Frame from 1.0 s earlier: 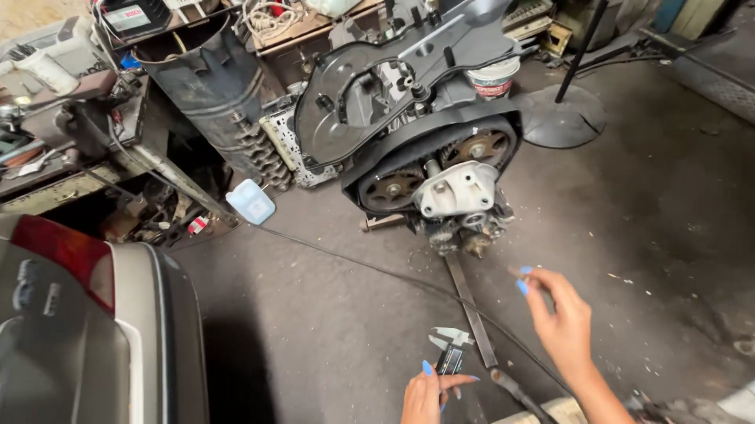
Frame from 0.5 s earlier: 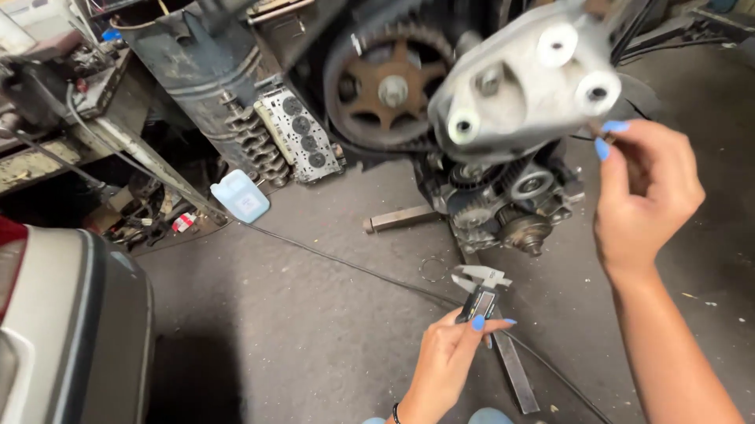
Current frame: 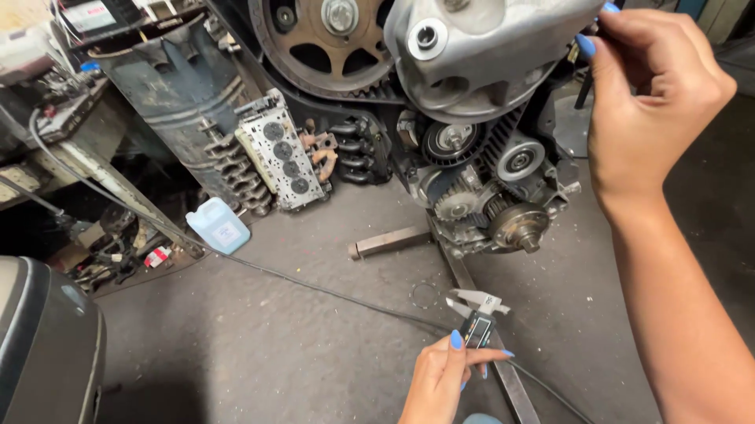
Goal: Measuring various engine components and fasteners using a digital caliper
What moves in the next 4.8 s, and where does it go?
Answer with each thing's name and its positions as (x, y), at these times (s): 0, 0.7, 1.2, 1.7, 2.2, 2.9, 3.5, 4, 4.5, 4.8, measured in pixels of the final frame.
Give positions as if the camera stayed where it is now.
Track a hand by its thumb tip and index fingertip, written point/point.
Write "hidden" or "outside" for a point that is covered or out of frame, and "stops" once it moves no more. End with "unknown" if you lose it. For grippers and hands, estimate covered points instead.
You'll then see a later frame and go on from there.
digital caliper: (477, 322) (463, 334) (449, 333) (474, 345) (276, 366) (204, 165) (255, 32) (263, 42) (256, 34) (259, 29)
small rusty bolt: (593, 26) (621, 64) (643, 94) outside outside outside outside outside hidden hidden
left hand: (455, 334)/(504, 354) (440, 349)/(487, 361) (422, 349)/(475, 360) (438, 355)/(458, 370) (150, 392)/outside (93, 156)/(251, 295) outside/(254, 133) (194, 2)/(261, 142) outside/(255, 134) outside/(257, 132)
right hand: (594, 25)/(607, 20) (623, 36)/(620, 35) (651, 104)/(665, 98) outside outside outside outside outside outside outside

